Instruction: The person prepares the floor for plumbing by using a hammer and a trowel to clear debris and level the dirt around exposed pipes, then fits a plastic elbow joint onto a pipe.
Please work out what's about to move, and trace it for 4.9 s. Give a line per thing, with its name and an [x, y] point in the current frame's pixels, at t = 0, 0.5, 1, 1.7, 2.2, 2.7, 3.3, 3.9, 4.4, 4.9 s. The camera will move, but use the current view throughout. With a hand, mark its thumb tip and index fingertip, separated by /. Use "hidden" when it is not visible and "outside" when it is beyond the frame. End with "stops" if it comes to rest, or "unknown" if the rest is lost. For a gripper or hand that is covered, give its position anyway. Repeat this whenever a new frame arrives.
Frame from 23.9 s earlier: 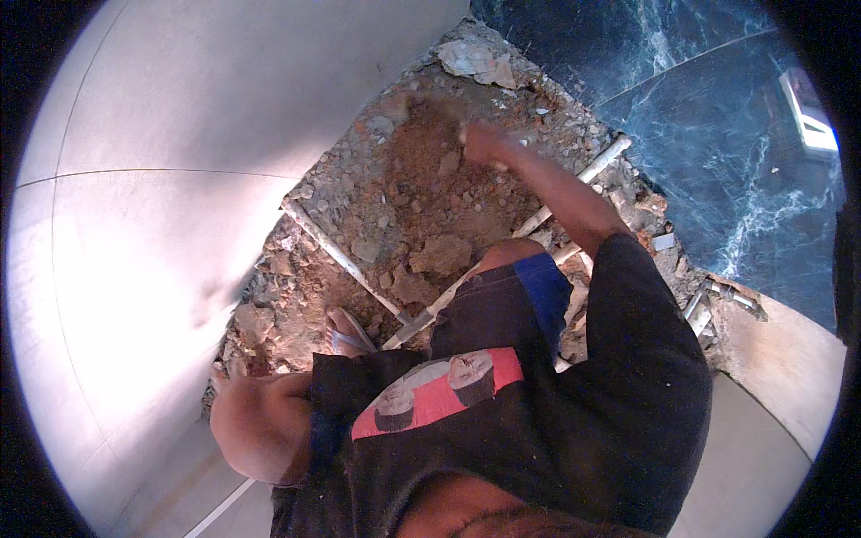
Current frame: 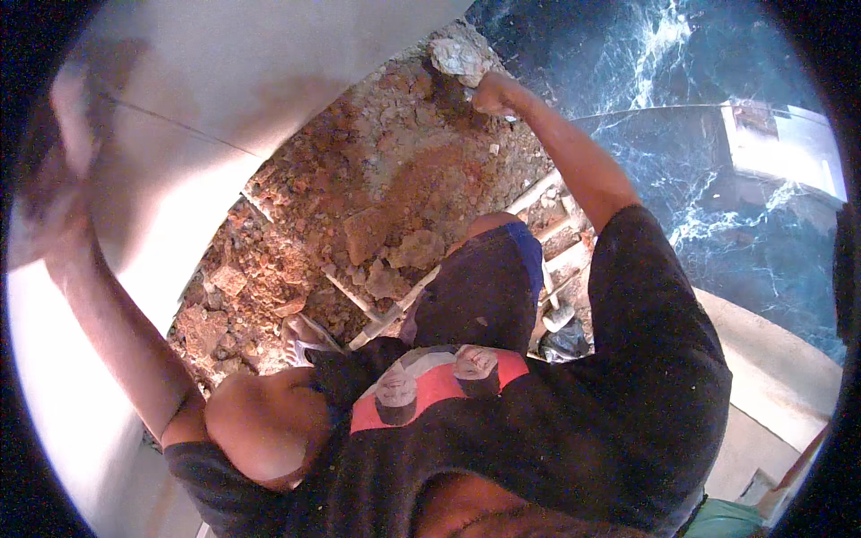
dirt-covered trowel with wooden handle: [460, 97] [481, 104] [418, 156] [535, 196] [553, 223] [556, 224] [573, 230] [605, 264] [626, 269] [584, 223]
right hand: [486, 98]/[501, 96] [507, 99]/[525, 101] [448, 157]/[464, 165] [541, 243]/[554, 229] [554, 256]/[560, 255] [557, 256]/[565, 251] [571, 267]/[578, 265] [599, 304]/[603, 297] [614, 312]/[616, 305] [578, 275]/[581, 268]

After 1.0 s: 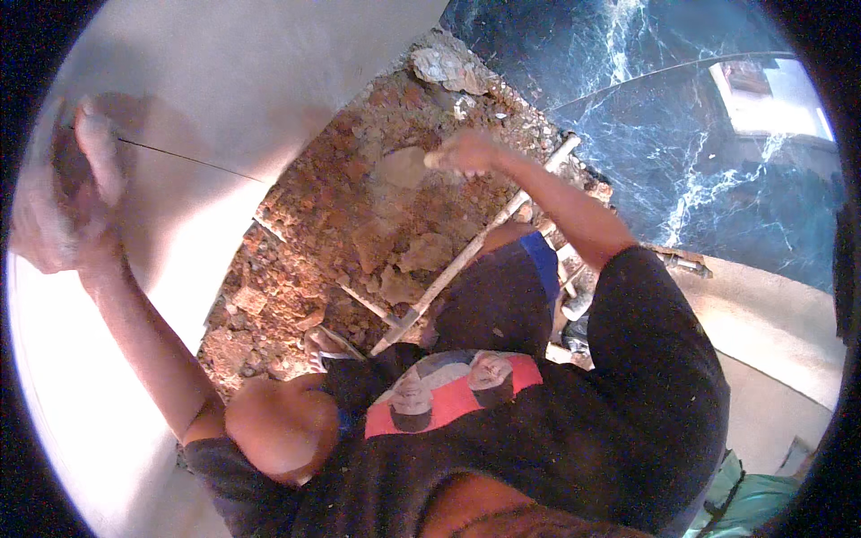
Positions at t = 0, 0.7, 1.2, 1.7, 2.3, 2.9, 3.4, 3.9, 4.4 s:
dirt-covered trowel with wooden handle: [412, 165] [524, 183] [548, 206] [552, 207] [570, 210] [607, 238] [626, 239] [578, 201] [566, 213]
right hand: [440, 162]/[457, 166] [537, 226]/[550, 212] [554, 239]/[562, 238] [557, 238]/[567, 233] [574, 247]/[582, 245] [607, 279]/[612, 272] [622, 284]/[625, 277] [581, 253]/[585, 247] [552, 226]/[566, 200]

